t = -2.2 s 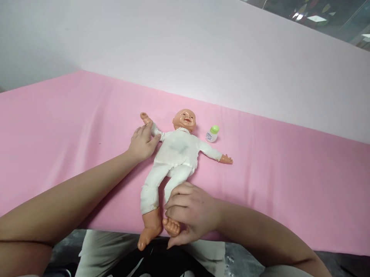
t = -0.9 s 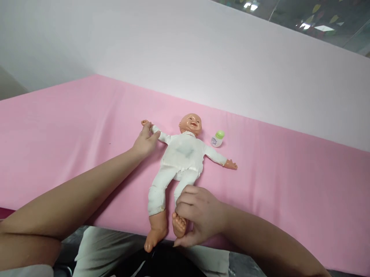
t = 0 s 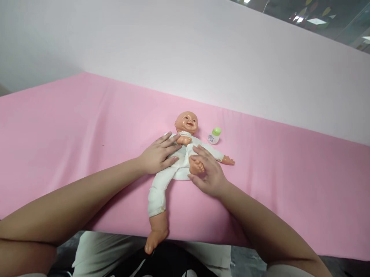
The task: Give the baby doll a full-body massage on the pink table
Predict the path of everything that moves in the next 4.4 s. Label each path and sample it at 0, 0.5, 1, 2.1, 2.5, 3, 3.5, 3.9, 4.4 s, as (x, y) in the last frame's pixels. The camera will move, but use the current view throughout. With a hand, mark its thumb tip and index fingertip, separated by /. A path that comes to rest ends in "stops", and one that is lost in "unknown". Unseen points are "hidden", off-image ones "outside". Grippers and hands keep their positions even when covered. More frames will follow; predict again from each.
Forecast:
left hand: (177, 158)/(181, 145) (166, 140)/(165, 126) (157, 134)/(154, 123) (164, 138)/(164, 126) (154, 132)/(151, 126) (171, 149)/(173, 132) (177, 164)/(184, 148) (162, 135)/(161, 124) (160, 139)/(154, 137)
right hand: (190, 175)/(190, 159) (176, 219)/(179, 192) (173, 259)/(180, 220) (174, 222)/(179, 192) (173, 258)/(181, 219) (182, 222)/(188, 191) (191, 173)/(190, 158) (176, 243)/(176, 209) (175, 235)/(180, 214)

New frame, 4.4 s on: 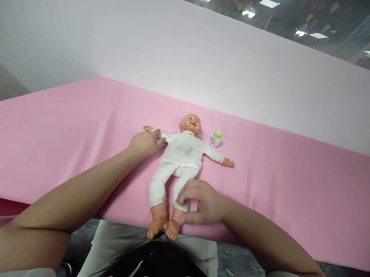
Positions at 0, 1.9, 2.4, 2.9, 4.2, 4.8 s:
baby doll with white cloth body: (183, 155) (176, 158) (174, 156) (185, 147) (193, 146) (192, 146)
right hand: (176, 224)/(181, 207) (192, 172)/(203, 145) (187, 176)/(198, 152) (193, 165)/(204, 148) (195, 174)/(199, 148) (195, 165)/(201, 151)

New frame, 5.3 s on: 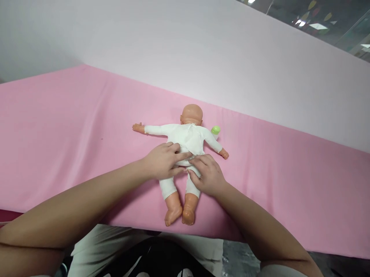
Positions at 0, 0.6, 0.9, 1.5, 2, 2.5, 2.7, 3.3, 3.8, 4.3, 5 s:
baby doll with white cloth body: (187, 146) (187, 146) (186, 149) (187, 152) (187, 154) (186, 156) (186, 156) (186, 156) (187, 157) (186, 156) (180, 153)
left hand: (187, 171)/(190, 156) (183, 165)/(180, 161) (185, 171)/(178, 170) (186, 162)/(183, 165) (182, 161)/(187, 156) (188, 161)/(189, 150) (188, 160)/(190, 147) (189, 163)/(190, 142) (188, 165)/(190, 144) (183, 150)/(180, 138) (178, 144)/(170, 150)
right hand: (191, 170)/(187, 163) (192, 166)/(187, 158) (190, 171)/(187, 167) (191, 163)/(187, 164) (192, 159)/(187, 156) (190, 160)/(188, 151) (190, 160)/(188, 148) (188, 163)/(190, 142) (187, 165)/(190, 144) (191, 161)/(195, 143) (190, 159)/(191, 145)

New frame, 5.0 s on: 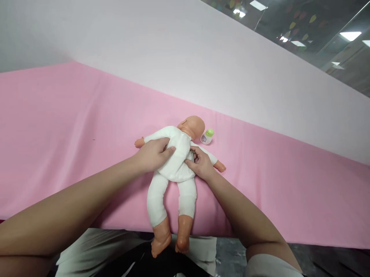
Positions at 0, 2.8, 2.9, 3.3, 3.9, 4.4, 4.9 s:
baby doll with white cloth body: (176, 156) (190, 206) (190, 206) (188, 183) (186, 163) (183, 161) (182, 156)
left hand: (175, 147)/(167, 153) (188, 192)/(197, 187) (188, 191)/(196, 186) unknown
right hand: (185, 162)/(186, 148) (205, 192)/(198, 196) (206, 195)/(198, 197) unknown

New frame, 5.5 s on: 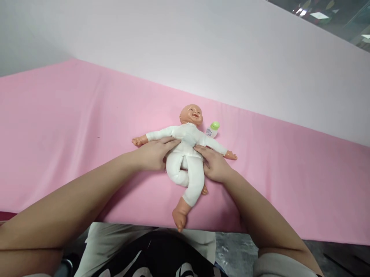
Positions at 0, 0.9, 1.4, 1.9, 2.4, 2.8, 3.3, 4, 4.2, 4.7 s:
baby doll with white cloth body: (187, 143) (185, 147) (186, 146) (186, 149) stops
left hand: (171, 162)/(181, 141) (167, 172)/(180, 164) (179, 129)/(184, 126) (193, 112)/(189, 105) (188, 113)/(184, 108) (185, 113)/(185, 107) (190, 115)/(186, 108) (186, 113)/(184, 107) (188, 114)/(185, 108) (185, 113)/(185, 108)
right hand: (202, 164)/(191, 148) (192, 175)/(188, 150) (201, 139)/(197, 124) unknown

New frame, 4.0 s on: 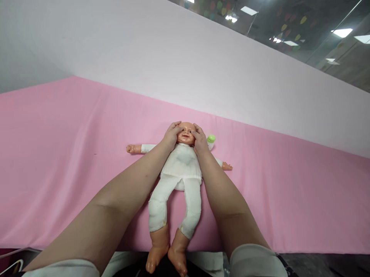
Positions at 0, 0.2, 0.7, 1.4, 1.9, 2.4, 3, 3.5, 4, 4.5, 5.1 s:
left hand: (183, 129)/(182, 122) (186, 129)/(182, 123) (183, 128)/(183, 123) (185, 129)/(183, 123) (183, 128)/(183, 122) (186, 128)/(182, 123) (184, 130)/(182, 123) (184, 128)/(184, 123) (184, 131)/(182, 123) (185, 126)/(184, 124) (182, 135)/(183, 131)
right hand: (192, 130)/(194, 124) (189, 129)/(194, 125) (194, 129)/(194, 125) (190, 128)/(194, 125) (193, 130)/(194, 124) (191, 127)/(193, 125) (190, 130)/(194, 125) (193, 127)/(194, 125) (190, 131)/(194, 125) (193, 128)/(194, 126) (194, 136)/(195, 132)

